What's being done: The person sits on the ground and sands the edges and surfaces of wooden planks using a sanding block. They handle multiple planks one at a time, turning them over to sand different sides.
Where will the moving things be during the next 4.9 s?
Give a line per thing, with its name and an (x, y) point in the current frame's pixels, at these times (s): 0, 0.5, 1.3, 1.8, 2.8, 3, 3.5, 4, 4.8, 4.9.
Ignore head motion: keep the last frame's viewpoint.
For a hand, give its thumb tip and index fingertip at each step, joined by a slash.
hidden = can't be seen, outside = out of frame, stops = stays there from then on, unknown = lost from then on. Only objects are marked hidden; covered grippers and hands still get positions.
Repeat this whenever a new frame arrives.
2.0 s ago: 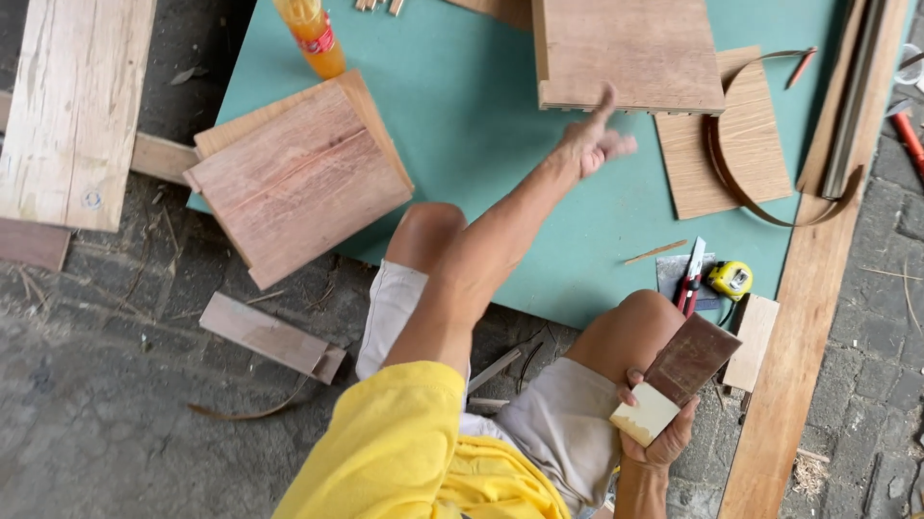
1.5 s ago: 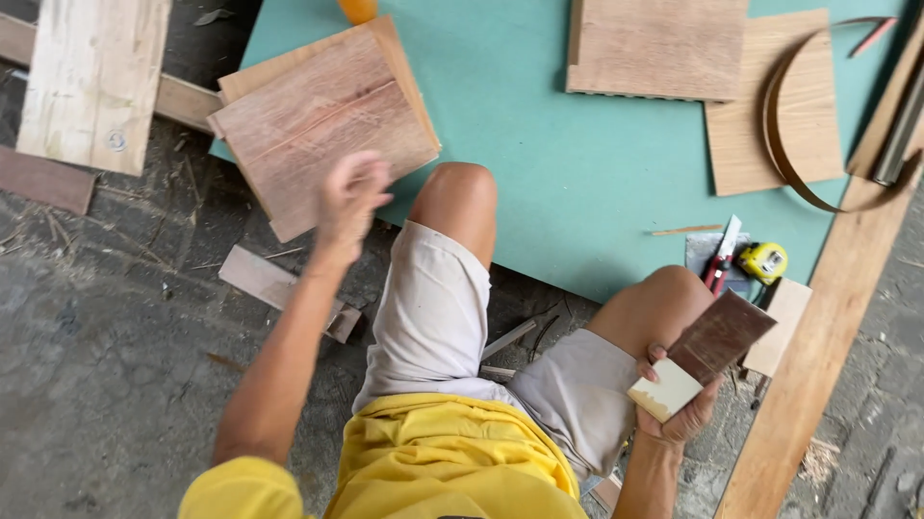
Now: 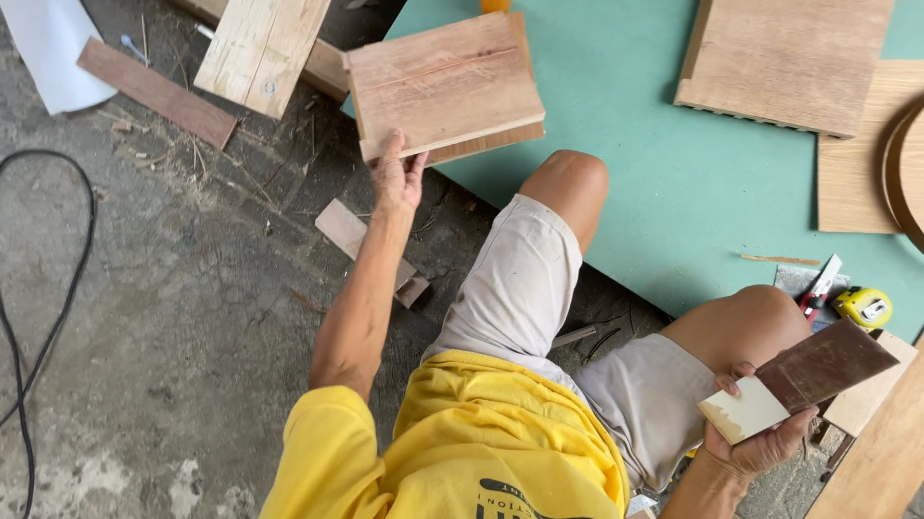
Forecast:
reddish plywood panel with edge strip: (445, 87) (624, 117) (691, 208) (652, 210) (640, 224) (661, 218) (641, 219) (656, 207) (678, 196) (664, 207)
sanding block with sandpaper: (797, 381) (761, 359) (738, 189) (737, 166) (679, 182) (660, 195) (693, 167) (726, 141) (688, 151) (739, 140)
left hand: (399, 132)/(395, 135) (587, 159)/(576, 128) (658, 250)/(688, 202) (637, 250)/(646, 218) (615, 270)/(631, 229) (621, 269)/(643, 225) (615, 261)/(627, 230) (628, 245)/(641, 217) (639, 239)/(637, 220) (642, 243)/(645, 213)
right hand: (810, 410)/(808, 366) (748, 402)/(769, 382) (717, 239)/(729, 206) (710, 225)/(714, 190) (678, 238)/(667, 213) (681, 235)/(674, 205) (686, 228)/(688, 191) (699, 202)/(695, 174) (685, 213)/(684, 178) (707, 203)/(710, 168)

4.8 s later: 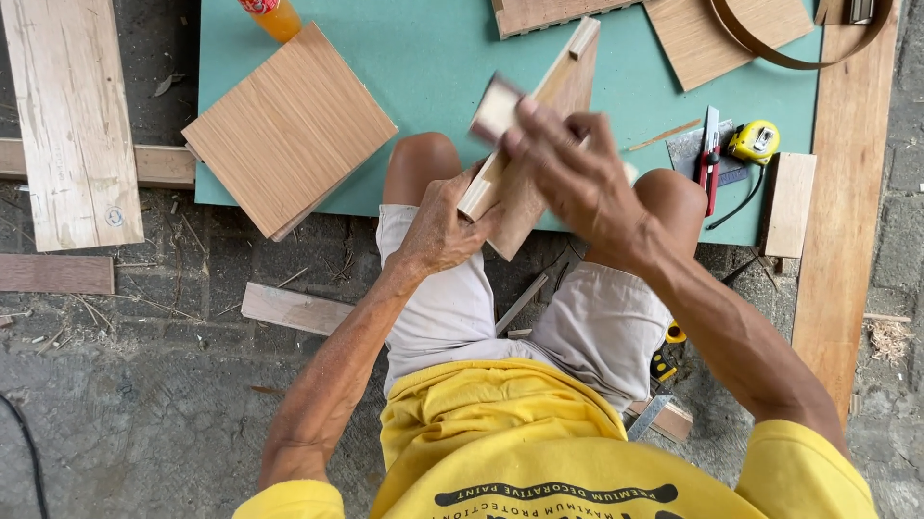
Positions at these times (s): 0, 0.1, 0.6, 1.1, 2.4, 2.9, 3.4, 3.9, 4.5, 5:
reddish plywood panel with edge strip: (531, 144) (526, 161) (529, 154) (529, 160) (550, 142) (544, 138) (526, 187) (529, 183) (536, 187) (538, 178)
sanding block with sandpaper: (500, 112) (535, 81) (543, 79) (557, 99) (528, 142) (511, 162) (542, 125) (559, 124) (572, 131) (534, 173)
left hand: (507, 211)/(498, 192) (512, 212)/(503, 181) (504, 207)/(500, 187) (506, 209)/(492, 187) (516, 211)/(502, 196) (513, 216)/(497, 189) (510, 231)/(494, 211) (516, 242)/(502, 217) (515, 247)/(500, 216) (509, 245)/(497, 220)
right hand: (531, 169)/(509, 140) (543, 151)/(525, 119) (550, 137)/(539, 113) (564, 165)/(551, 137) (561, 195)/(540, 168) (543, 208)/(525, 177) (563, 186)/(548, 155) (561, 179)/(566, 141) (568, 192)/(550, 158) (551, 208)/(543, 180)

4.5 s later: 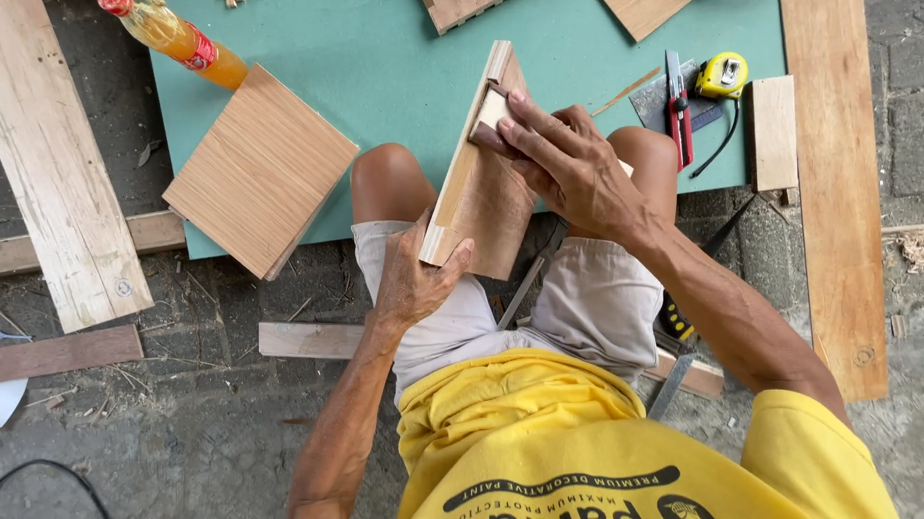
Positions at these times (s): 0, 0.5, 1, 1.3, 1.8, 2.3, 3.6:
reddish plywood panel with edge strip: (484, 180) (483, 171) (487, 155) (487, 161) (486, 183) (517, 89) (373, 248)
sanding block with sandpaper: (494, 120) (472, 169) (468, 180) (466, 188) (476, 152) (833, 90) (440, 244)
left hand: (475, 244)/(456, 216) (469, 243)/(454, 221) (472, 245)/(454, 230) (476, 242)/(458, 229) (476, 242)/(461, 232) (450, 88)/(426, 64) (395, 124)/(378, 164)
right hand: (506, 180)/(479, 151) (499, 198)/(481, 173) (503, 203)/(473, 171) (498, 214)/(470, 185) (497, 197)/(475, 162) (787, 181)/(813, 111) (465, 268)/(445, 246)

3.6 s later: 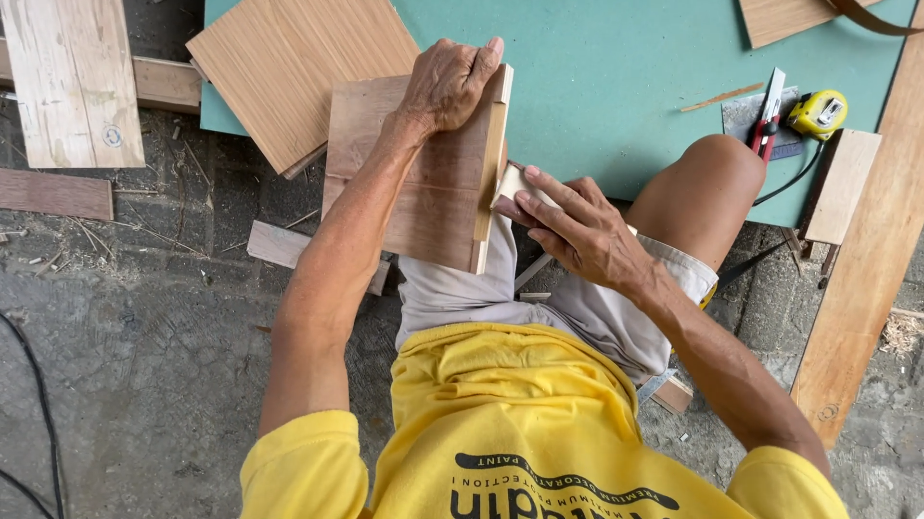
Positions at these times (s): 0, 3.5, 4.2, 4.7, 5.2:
sanding block with sandpaper: (518, 193) (472, 179) (467, 203) (457, 223) (484, 152)
right hand: (534, 227)/(524, 198) (499, 197)/(474, 180) (498, 203)/(469, 197) (490, 205)/(457, 212) (502, 188)/(484, 178)

